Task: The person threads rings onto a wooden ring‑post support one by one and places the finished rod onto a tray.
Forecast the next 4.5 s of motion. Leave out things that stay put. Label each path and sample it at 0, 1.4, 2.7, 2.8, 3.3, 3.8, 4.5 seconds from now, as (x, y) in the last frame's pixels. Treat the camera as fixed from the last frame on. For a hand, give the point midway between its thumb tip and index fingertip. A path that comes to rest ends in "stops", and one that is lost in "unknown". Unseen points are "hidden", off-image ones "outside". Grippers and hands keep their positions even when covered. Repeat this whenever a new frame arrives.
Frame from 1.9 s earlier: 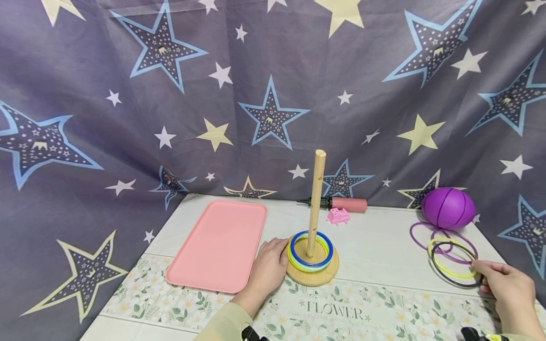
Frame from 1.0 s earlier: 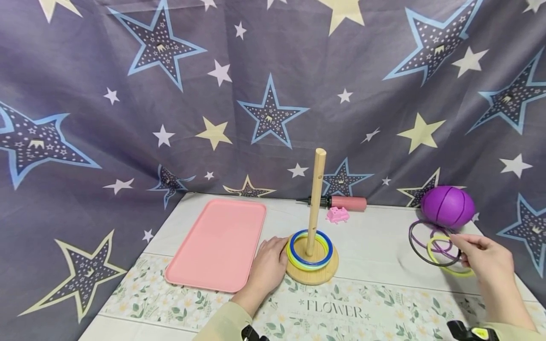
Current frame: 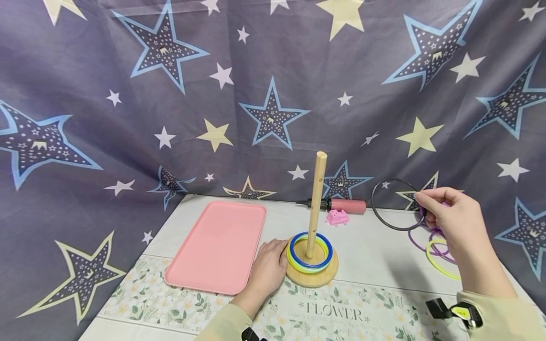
black plastic ring: (398, 206) (353, 174) (323, 180) (322, 181) (319, 190) (318, 198) (317, 219)
right hand: (408, 196) (364, 162) (333, 169) (333, 170) (329, 179) (327, 188) (326, 208)

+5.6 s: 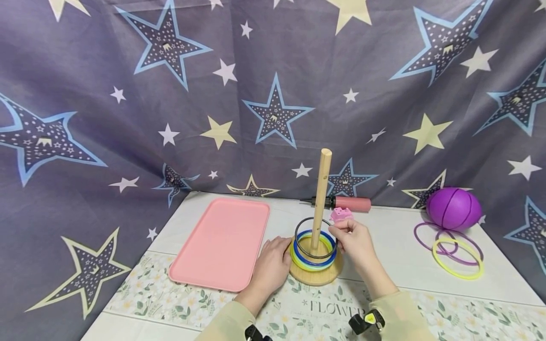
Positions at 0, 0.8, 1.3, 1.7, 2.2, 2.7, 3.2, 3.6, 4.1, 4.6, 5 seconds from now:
black plastic ring: (316, 238) (315, 246) stops
right hand: (325, 227) (324, 236) (324, 237) (323, 236) (325, 234) (339, 227) (362, 226) (384, 228) (409, 230) (435, 234) (453, 238)

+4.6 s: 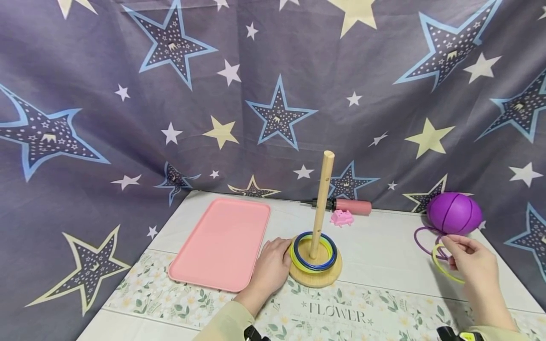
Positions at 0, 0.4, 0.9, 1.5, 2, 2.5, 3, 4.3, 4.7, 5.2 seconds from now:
yellow plastic ring: (458, 263) (458, 263) (458, 263) (458, 263) (457, 264) (456, 264) (456, 264) (458, 263) (458, 257) (453, 246)
right hand: (436, 238) (453, 242) (468, 251) (473, 259) (474, 264) (473, 266) (472, 264) (468, 262) (470, 255) (462, 243)

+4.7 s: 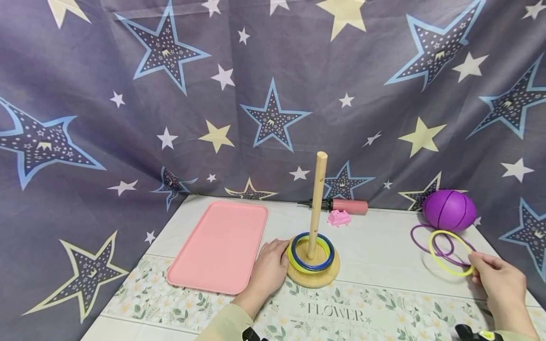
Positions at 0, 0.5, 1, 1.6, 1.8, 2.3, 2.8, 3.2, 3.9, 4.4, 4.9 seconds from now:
yellow plastic ring: (452, 253) (447, 242) (433, 228) (413, 209) (407, 201) (391, 187) (373, 176) (356, 171) (330, 170) (326, 181) (324, 196)
right hand: (465, 251) (456, 240) (441, 224) (420, 204) (415, 195) (398, 178) (380, 167) (363, 161) (340, 158) (336, 169) (333, 186)

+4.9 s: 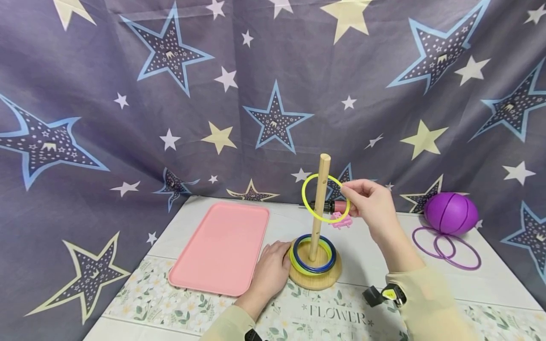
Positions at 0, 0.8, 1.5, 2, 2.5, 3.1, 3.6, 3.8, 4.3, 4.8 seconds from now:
yellow plastic ring: (326, 198) (323, 221) (319, 233) (318, 237) (316, 243) (314, 251) stops
right hand: (335, 188) (332, 212) (327, 223) (327, 227) (325, 233) (325, 237) (324, 239) (324, 240) (324, 239) (328, 234)

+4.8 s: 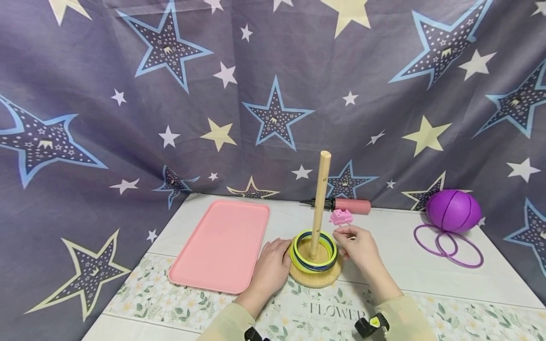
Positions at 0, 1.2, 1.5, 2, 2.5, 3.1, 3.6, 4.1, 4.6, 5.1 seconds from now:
right hand: (329, 232) (380, 228) (396, 231) (424, 236) (455, 241) (475, 252) (476, 259) stops

